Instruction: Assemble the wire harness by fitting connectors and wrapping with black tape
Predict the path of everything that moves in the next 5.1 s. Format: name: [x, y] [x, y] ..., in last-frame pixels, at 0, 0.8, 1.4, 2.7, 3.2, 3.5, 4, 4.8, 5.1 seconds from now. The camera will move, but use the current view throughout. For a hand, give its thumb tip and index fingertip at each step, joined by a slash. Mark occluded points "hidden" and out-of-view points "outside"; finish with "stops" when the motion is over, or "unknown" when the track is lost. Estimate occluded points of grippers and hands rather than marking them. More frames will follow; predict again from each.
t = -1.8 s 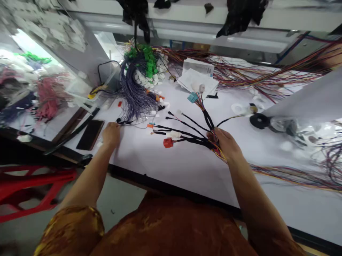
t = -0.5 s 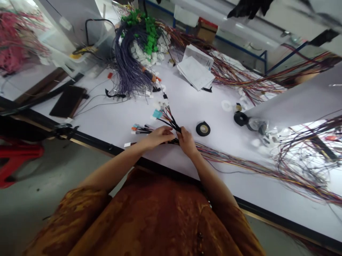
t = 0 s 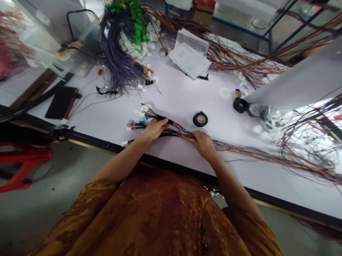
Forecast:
black tape roll: [200, 119] [200, 119] [200, 119] [200, 119] [200, 119] [200, 119] [200, 119] [190, 117] [184, 119]
left hand: [170, 117]/[167, 121] [165, 129]/[168, 129] [173, 126]/[175, 127] [159, 121]/[162, 122] [163, 120]/[167, 121] [172, 125]/[170, 124] [174, 119]/[173, 118] stops
right hand: [191, 139]/[191, 135] [187, 138]/[186, 132] [185, 141]/[187, 129] [240, 153]/[241, 147] [172, 124]/[172, 125] [173, 123]/[174, 125] [173, 124]/[173, 126] [191, 113]/[191, 110] [182, 108]/[183, 115]

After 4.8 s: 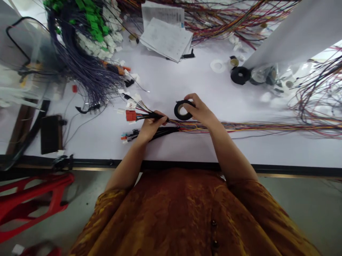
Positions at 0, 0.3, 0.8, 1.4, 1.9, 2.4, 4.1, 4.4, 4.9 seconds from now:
multicolored wire harness with connectors: [174, 126] [173, 127] [168, 125] [177, 125] [174, 123] [180, 130] [180, 132] [177, 129] [180, 129]
black tape roll: [184, 110] [178, 114] [174, 131] [172, 113] [173, 131] [166, 122] [185, 121] [187, 119] [183, 138]
left hand: [167, 118]/[165, 119] [167, 119]/[166, 119] [167, 117]/[166, 119] [176, 125]/[176, 124] [173, 116]/[167, 117] [181, 132]/[177, 132] [181, 134]/[177, 133] [174, 124]/[170, 124] [180, 121]/[175, 123]
right hand: [184, 106]/[183, 101] [172, 103]/[175, 110] [172, 119]/[171, 123] [169, 112]/[170, 108] [170, 139]/[173, 122] [169, 121]/[167, 116] [182, 120]/[183, 114] [187, 116]/[184, 109] [178, 140]/[181, 129]

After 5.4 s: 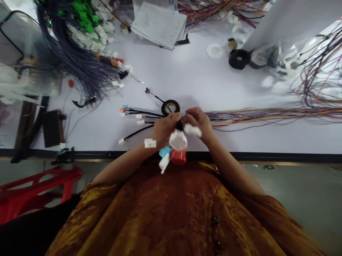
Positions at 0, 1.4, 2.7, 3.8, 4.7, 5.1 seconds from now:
multicolored wire harness with connectors: [181, 122] [175, 118] [175, 122] [165, 120] [168, 115] [168, 113]
black tape roll: [170, 109] [170, 109] [170, 109] [170, 109] [173, 90] [177, 99]
left hand: [178, 125]/[179, 124] [165, 115]/[163, 120] [174, 127]/[173, 118] [173, 116]/[171, 116] [171, 110]/[172, 111] [170, 109]/[170, 111]
right hand: [181, 116]/[180, 113] [177, 120]/[178, 116] [176, 127]/[181, 128] [281, 116]/[287, 108] [172, 98]/[171, 101] [178, 106]/[177, 106]

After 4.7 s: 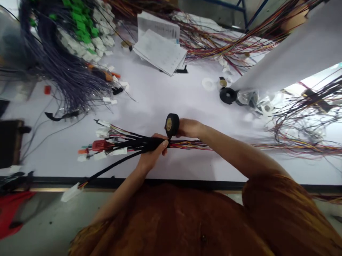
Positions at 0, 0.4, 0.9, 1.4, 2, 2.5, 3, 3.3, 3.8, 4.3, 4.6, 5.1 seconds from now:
multicolored wire harness with connectors: [163, 144] [163, 141] [165, 144] [172, 153] [163, 143] [170, 144] [176, 151] [169, 151] [176, 157] [171, 158] [168, 157] [164, 149]
black tape roll: [172, 124] [179, 141] [174, 140] [170, 139] [171, 155] [168, 133] [172, 160] [174, 160] [174, 165] [166, 150] [161, 142] [174, 163]
left hand: [167, 140]/[167, 140] [166, 138]/[165, 138] [169, 140]/[166, 140] [175, 155]/[172, 152] [168, 138]/[165, 140] [177, 144]/[172, 144] [183, 146]/[178, 148] [171, 144]/[174, 145] [181, 157]/[183, 156] [174, 159]/[175, 159] [167, 158]/[168, 158] [164, 148]/[162, 148]
right hand: [169, 126]/[167, 128] [176, 140]/[174, 139] [170, 164]/[161, 153] [172, 146]/[173, 150] [172, 149]/[169, 146] [168, 148]/[172, 141] [165, 141]/[169, 137] [200, 128]/[195, 132] [174, 138]/[175, 136] [161, 153]/[164, 153] [155, 138]/[155, 138] [170, 170]/[167, 149]

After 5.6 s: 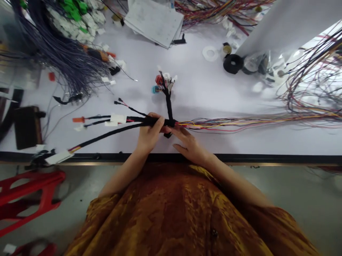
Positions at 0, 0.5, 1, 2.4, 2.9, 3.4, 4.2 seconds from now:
multicolored wire harness with connectors: [168, 123] [168, 124] [166, 121] [174, 128] [176, 130] [171, 126] [173, 127]
black tape roll: [168, 133] [173, 128] [169, 114] [163, 124] [162, 125] [162, 121] hidden
left hand: [165, 117]/[161, 120] [165, 120]/[162, 122] [168, 122]/[163, 121] [165, 123]/[166, 131] [174, 133]/[173, 136] [161, 125]/[161, 127] [170, 133]/[174, 127]
right hand: [177, 144]/[167, 131] [177, 123]/[170, 123] [168, 116]/[163, 115] [175, 130]/[174, 117] [176, 124]/[183, 122] [175, 132]/[167, 125] [180, 128]/[177, 124]

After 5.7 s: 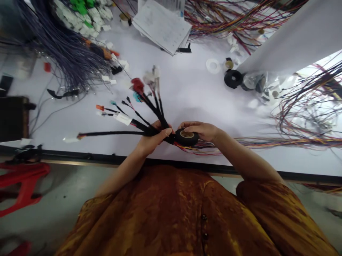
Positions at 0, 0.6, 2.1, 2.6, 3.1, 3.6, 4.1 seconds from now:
multicolored wire harness with connectors: [169, 137] [165, 135] [170, 132] [178, 135] [174, 131] [169, 129] [171, 133]
black tape roll: [187, 137] [166, 143] [177, 127] [186, 131] [185, 130] [206, 109] [216, 112]
left hand: [172, 129]/[172, 129] [168, 130]/[166, 131] [171, 129]/[169, 130] [180, 137]/[176, 132] [179, 135]/[176, 131] [173, 128]/[171, 122] [172, 144]/[172, 138]
right hand: [184, 130]/[180, 130] [168, 146]/[170, 133] [173, 133]/[175, 114] [184, 139]/[173, 122] [182, 134]/[180, 132] [193, 112]/[198, 106] [177, 136]/[176, 136]

